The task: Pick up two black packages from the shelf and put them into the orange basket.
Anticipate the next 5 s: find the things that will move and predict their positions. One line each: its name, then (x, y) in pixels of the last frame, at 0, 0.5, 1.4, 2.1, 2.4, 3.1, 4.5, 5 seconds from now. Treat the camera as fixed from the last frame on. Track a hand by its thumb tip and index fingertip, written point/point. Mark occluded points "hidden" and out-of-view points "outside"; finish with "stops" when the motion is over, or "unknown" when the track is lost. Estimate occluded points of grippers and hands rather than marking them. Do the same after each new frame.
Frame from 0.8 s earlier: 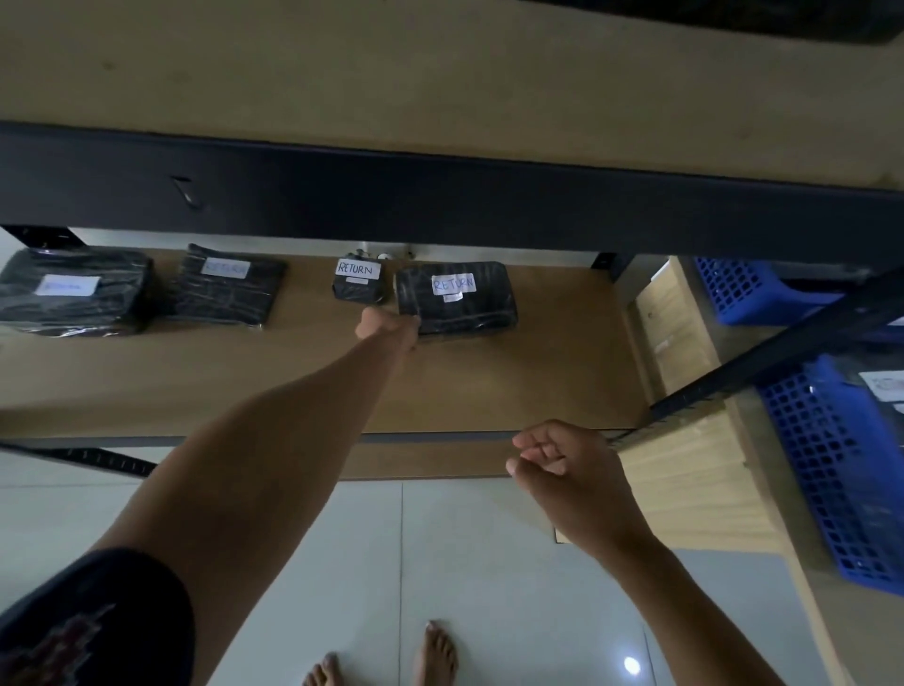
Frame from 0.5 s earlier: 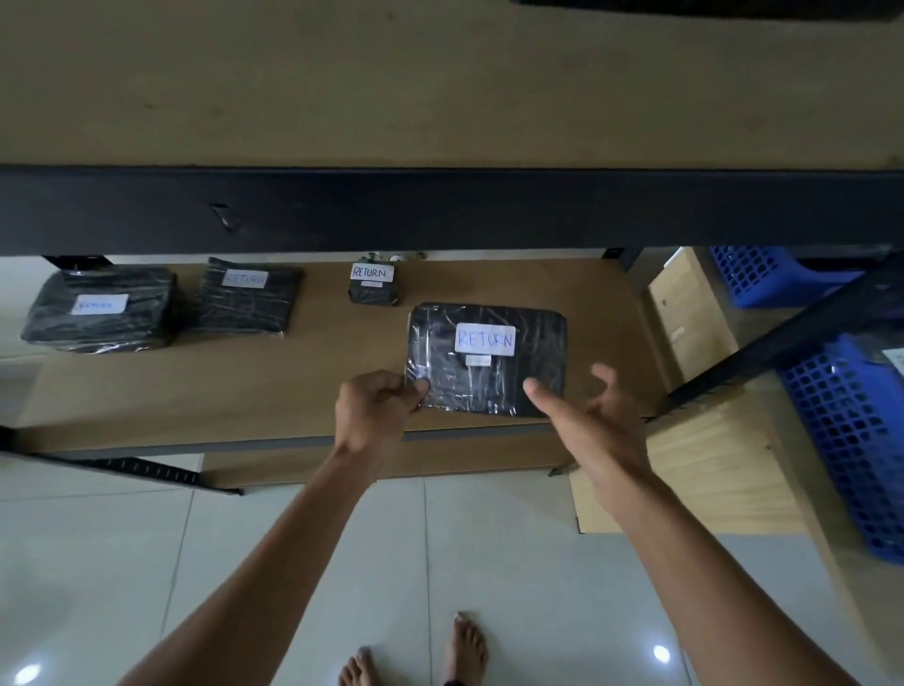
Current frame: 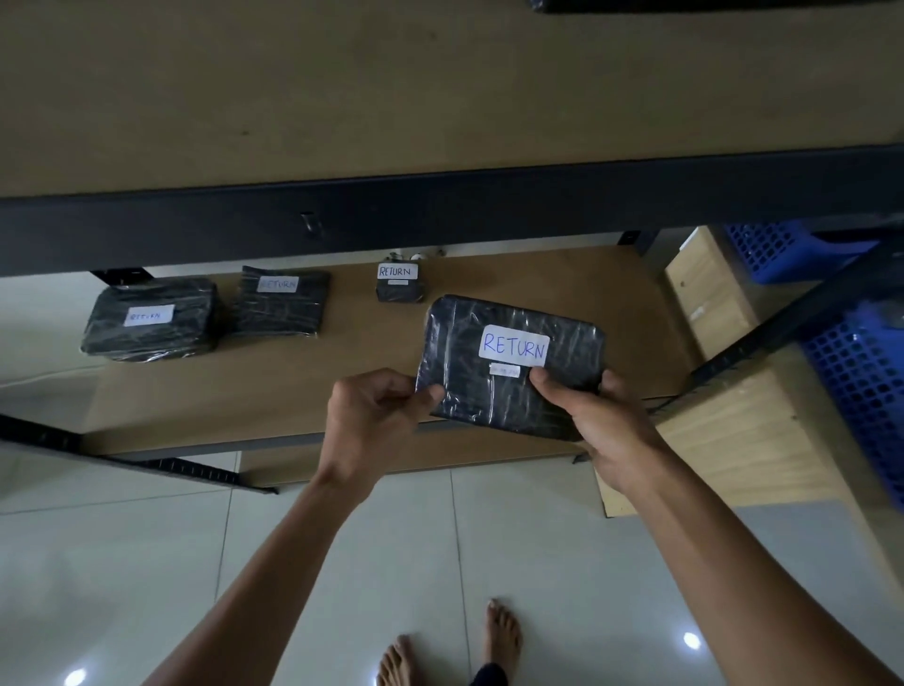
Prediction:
large black wrapped package with RETURN label: (511, 368) (528, 381) (494, 404) (624, 505) outside hidden outside outside
small black wrapped package with RETURN label: (400, 280) (400, 280) (375, 366) (344, 473) hidden hidden outside outside
left hand: (440, 388)/(430, 403) (387, 304)/(381, 282) (375, 398)/(361, 362) (364, 530)/(322, 410) outside unknown
right hand: (529, 372)/(546, 361) (550, 387)/(555, 370) (517, 412)/(524, 395) (701, 541)/(679, 465) outside unknown

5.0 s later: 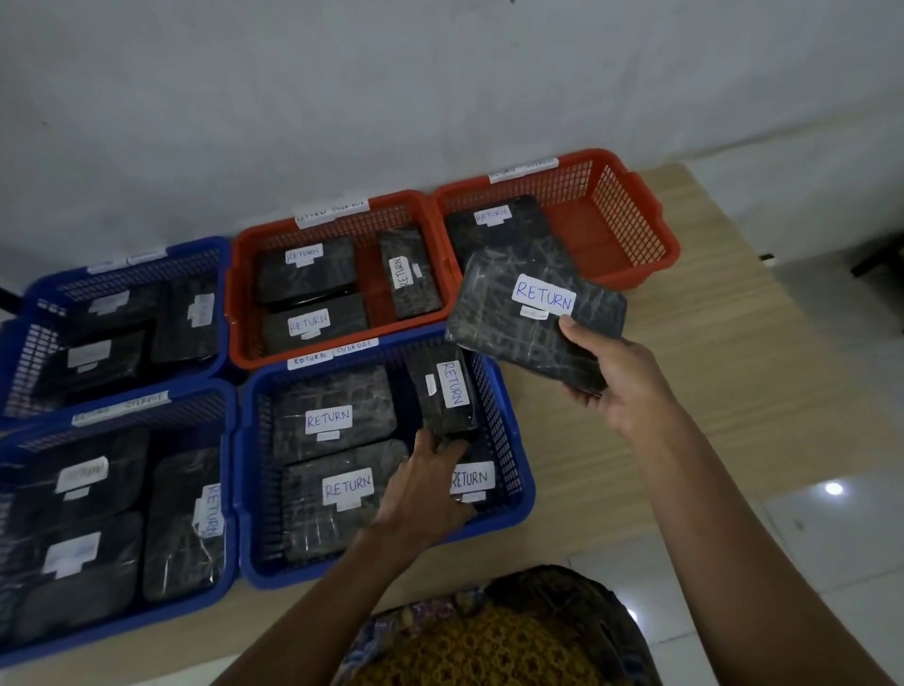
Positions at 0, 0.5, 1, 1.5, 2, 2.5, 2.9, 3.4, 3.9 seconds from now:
large black wrapped package with RETURN label: (535, 318) (537, 321) (522, 328) (525, 294) (593, 227) (613, 191) (608, 196) (604, 197) (602, 208)
left hand: (475, 504)/(467, 440) (474, 506)/(462, 447) (439, 309)/(446, 316) (464, 283)/(456, 289) (540, 171)/(539, 190) (594, 221)/(598, 208) (589, 234)/(585, 234) (586, 229)/(577, 224) (612, 267)/(595, 233)
right hand: (556, 321)/(563, 330) (557, 324)/(567, 331) (547, 325)/(561, 324) (586, 289)/(587, 291) (648, 232)/(640, 234) (649, 196)/(647, 214) (644, 205)/(657, 208) (634, 213)/(639, 205) (638, 228)/(635, 213)

